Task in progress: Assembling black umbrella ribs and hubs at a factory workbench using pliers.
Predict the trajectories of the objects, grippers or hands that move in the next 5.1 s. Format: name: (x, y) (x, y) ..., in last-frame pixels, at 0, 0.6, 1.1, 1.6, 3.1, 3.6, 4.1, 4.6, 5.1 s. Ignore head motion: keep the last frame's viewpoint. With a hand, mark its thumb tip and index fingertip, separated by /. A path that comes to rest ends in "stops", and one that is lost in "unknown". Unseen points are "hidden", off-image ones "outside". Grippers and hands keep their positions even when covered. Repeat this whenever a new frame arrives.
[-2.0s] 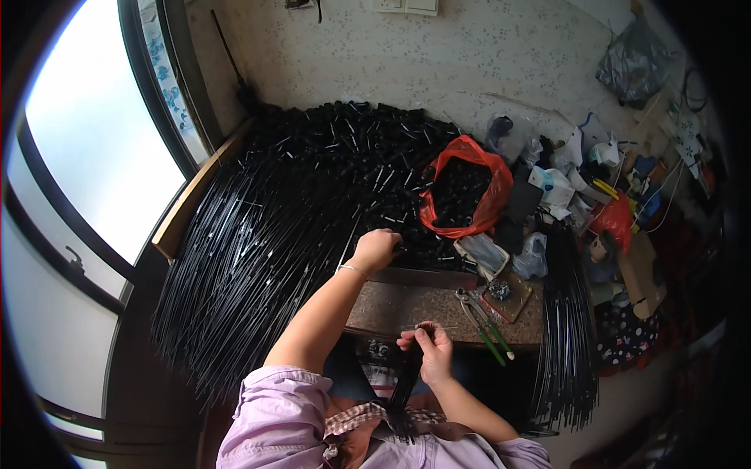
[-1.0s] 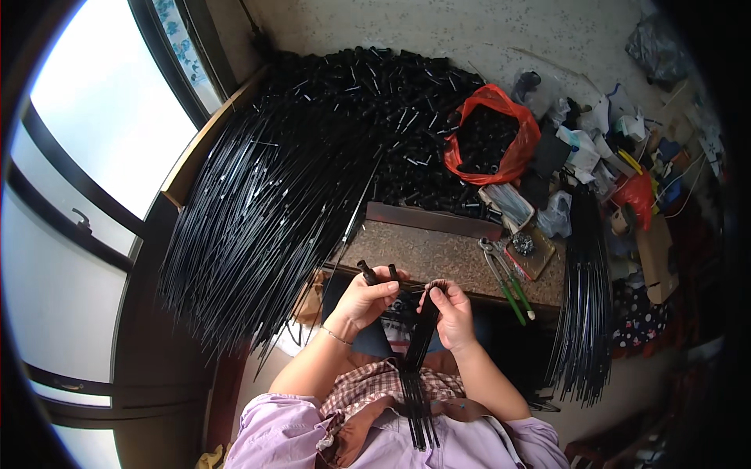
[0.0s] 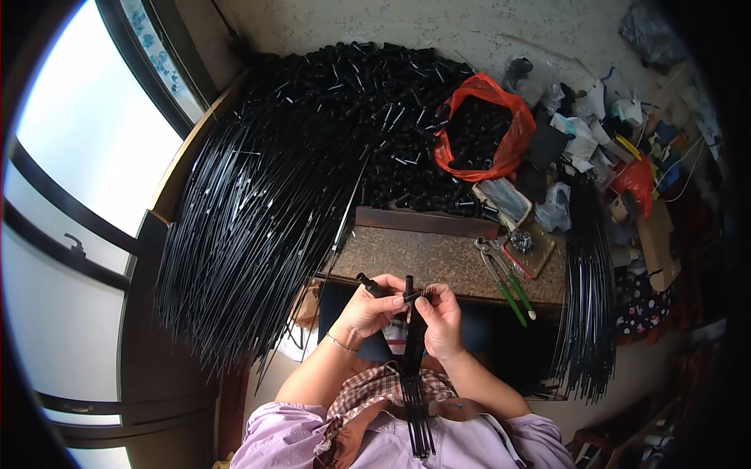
bundle of black umbrella ribs: (412, 363) (412, 362) (412, 362) (412, 364) (412, 371) (404, 371) (422, 338) (399, 342) (398, 341)
long black plastic runner hub: (371, 286) (386, 293) (388, 293) (380, 265) (433, 292) (440, 321) (458, 275) (415, 312) (406, 310)
left hand: (401, 299)/(403, 286) (408, 306)/(406, 289) (405, 307)/(405, 296) (397, 272)/(422, 247) (429, 331)/(428, 294) (420, 335)/(426, 322) (409, 342)/(425, 259) (415, 343)/(416, 316) (406, 339)/(414, 316)
right hand: (420, 300)/(426, 292) (420, 300)/(420, 297) (418, 307)/(404, 303) (414, 310)/(409, 309) (433, 319)/(423, 307) (439, 338)/(422, 324) (446, 308)/(443, 301) (412, 339)/(411, 324) (409, 338)/(417, 325)

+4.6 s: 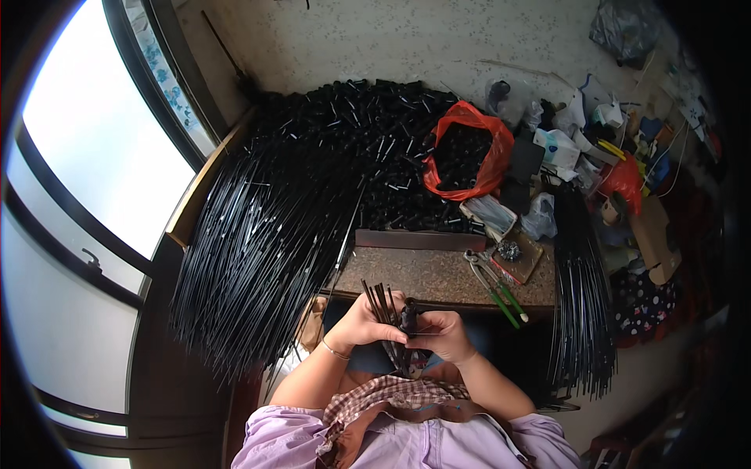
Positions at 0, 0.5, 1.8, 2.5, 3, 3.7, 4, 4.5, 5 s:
bundle of black umbrella ribs: (395, 342) (394, 342) (396, 336) (413, 303) (407, 283) (362, 276) (395, 275) (391, 262) (383, 265)
long black plastic runner hub: (408, 315) (401, 314) (394, 301) (428, 289) (419, 269) (371, 259) (412, 266) (415, 251) (405, 253)
green-handled pliers: (494, 286) (494, 286) (494, 286) (494, 286) (480, 287) (446, 314) (448, 350) (448, 328) (451, 310)
left hand: (408, 340)/(408, 317) (400, 337)/(407, 318) (412, 330)/(409, 314) (432, 300)/(423, 291) (444, 306)/(427, 246) (412, 322)/(394, 237) (429, 339)/(420, 254) (426, 330)/(415, 258) (419, 333)/(410, 263)
right hand: (408, 342)/(406, 327) (405, 342)/(412, 328) (402, 321)/(413, 305) (436, 319)/(443, 314) (485, 322)/(484, 305) (481, 353)/(480, 347) (452, 378)/(440, 361) (443, 374)/(440, 342) (461, 341)/(469, 302)

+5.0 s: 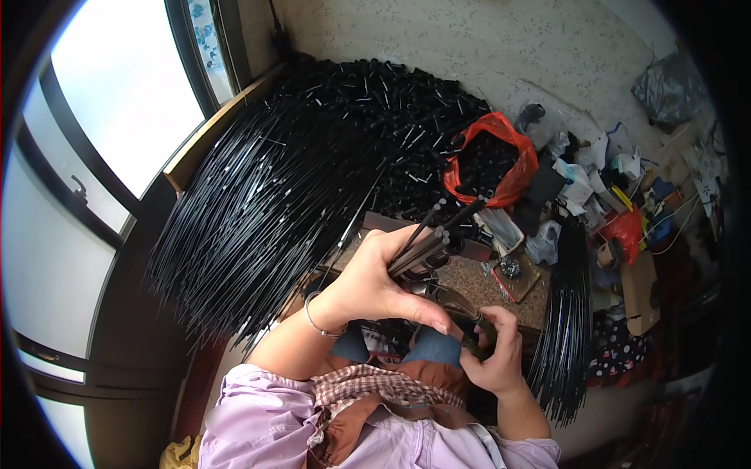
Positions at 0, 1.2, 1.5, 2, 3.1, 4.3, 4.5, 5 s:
bundle of black umbrella ribs: (415, 256) (398, 254) (357, 254) (369, 258) (361, 239) (394, 264) (401, 256) (404, 262)
long black plastic runner hub: (441, 249) (413, 241) (367, 248) (386, 251) (376, 234) (418, 253) stops
green-handled pliers: (458, 314) (441, 326) (481, 296) (451, 306) (444, 298) (441, 352) (441, 321) (445, 343)
left hand: (441, 334)/(441, 260) (437, 278)/(421, 249) (407, 286)/(399, 266) (403, 276)/(393, 264) (399, 256)/(394, 259) (431, 330)/(423, 259) (437, 320)/(422, 251) (452, 311)/(427, 274)
right hand: (461, 346)/(478, 310) (432, 357)/(438, 336) (479, 356)/(483, 332) (476, 355)/(480, 338) (446, 359)/(448, 331) (439, 371)/(424, 357) (444, 350)/(457, 311) (449, 362)/(422, 345)

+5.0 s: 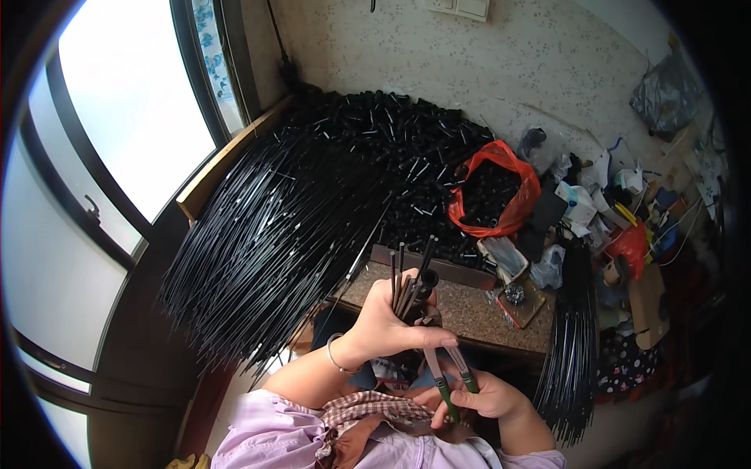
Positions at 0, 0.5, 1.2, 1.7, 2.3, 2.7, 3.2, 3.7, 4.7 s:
bundle of black umbrella ribs: (408, 295) (415, 287) (414, 296) (409, 313) (455, 337) (451, 341) (382, 288) (417, 311) (411, 301)
long black plastic runner hub: (425, 286) (424, 281) (424, 294) (418, 309) (471, 328) (469, 335) (388, 268) (432, 303) (430, 293)
green-handled pliers: (448, 369) (450, 340) (493, 293) (504, 287) (540, 309) (546, 333) (454, 358) (458, 374) (459, 357)
left hand: (454, 340)/(430, 306) (463, 315)/(447, 286) (454, 319)/(442, 288) (448, 336)/(437, 310) (489, 366)/(480, 312) (484, 364)/(472, 301) (418, 351)/(425, 261) (454, 338)/(439, 319) (461, 329)/(449, 294)
right hand: (452, 387)/(427, 371) (441, 367)/(440, 368) (514, 306)/(515, 300) (516, 302)/(522, 294) (478, 350)/(489, 335) (467, 350)/(485, 339) (457, 388)/(449, 383) (464, 397)/(443, 378) (454, 377)/(453, 364)

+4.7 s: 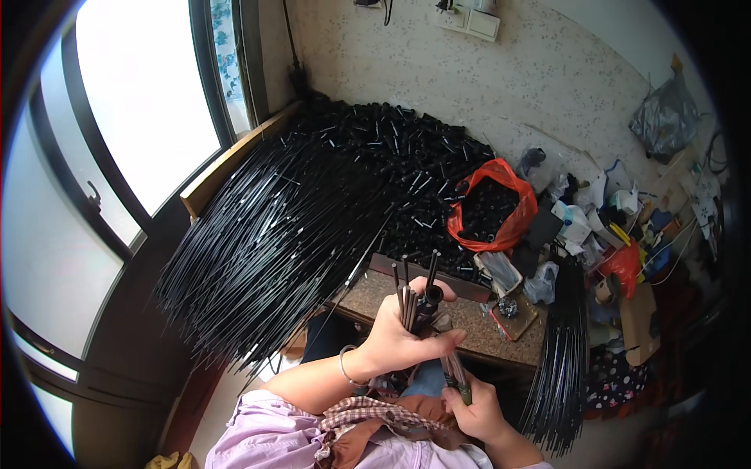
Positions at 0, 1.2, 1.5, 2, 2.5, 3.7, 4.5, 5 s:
bundle of black umbrella ribs: (412, 308) (472, 353) (464, 368) (461, 335) (494, 319) (426, 377) (439, 353) (429, 371)
long black plastic runner hub: (431, 301) (331, 322) hidden hidden hidden hidden hidden hidden
short black plastic notch hub: hidden hidden hidden hidden hidden (442, 340) (478, 329) (478, 334)
green-handled pliers: (453, 366) (491, 325) stops
left hand: (459, 337)/(449, 303) (352, 316)/(370, 322) (403, 372)/(398, 399) (475, 340)/(458, 333) (475, 214)/(472, 213) (434, 343)/(450, 328) (450, 324)/(447, 314) (467, 343)/(463, 332)
right hand: (448, 385)/(447, 372) (614, 366)/(605, 330) (551, 347)/(541, 333) (488, 332)/(486, 323) (518, 309)/(512, 302) (450, 357)/(453, 343) (475, 339)/(474, 321) (477, 343)/(483, 328)

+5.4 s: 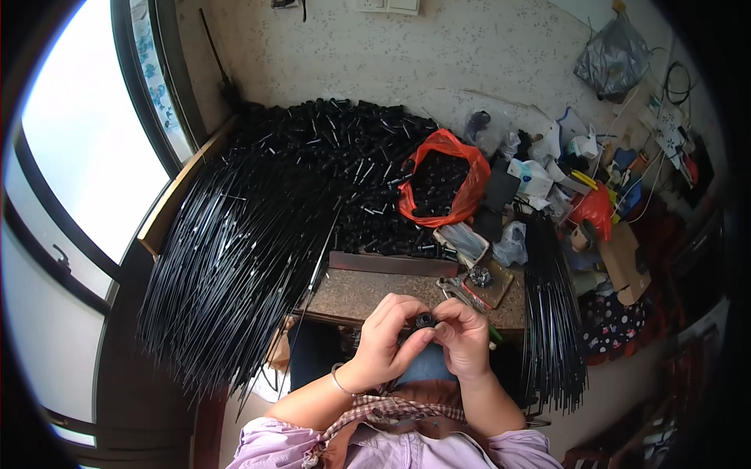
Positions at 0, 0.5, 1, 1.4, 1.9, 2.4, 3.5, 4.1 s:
bundle of black umbrella ribs: (405, 346) (399, 366) (401, 356) (369, 340) (349, 328) (358, 333) (368, 326) (349, 320)
short black plastic notch hub: (425, 321) (400, 329) (395, 325) (370, 322) (352, 309) (364, 317) (371, 310) (351, 304)
green-handled pliers: (460, 297) (460, 297) (460, 297) (460, 297) (421, 338) (407, 374) (415, 356) (420, 331)
left hand: (435, 334)/(425, 314) (384, 318)/(411, 333) (409, 326)/(402, 326) (363, 313)/(378, 333) (338, 286)/(361, 308) (345, 303)/(378, 311) (415, 353)/(394, 297) (397, 347)/(378, 290)
right hand: (435, 331)/(435, 318) (405, 342)/(439, 297) (411, 342)/(423, 335) (461, 341)/(471, 313) (443, 375)/(451, 366) (447, 392)/(431, 397) (418, 399)/(415, 375) (433, 363)/(443, 335)

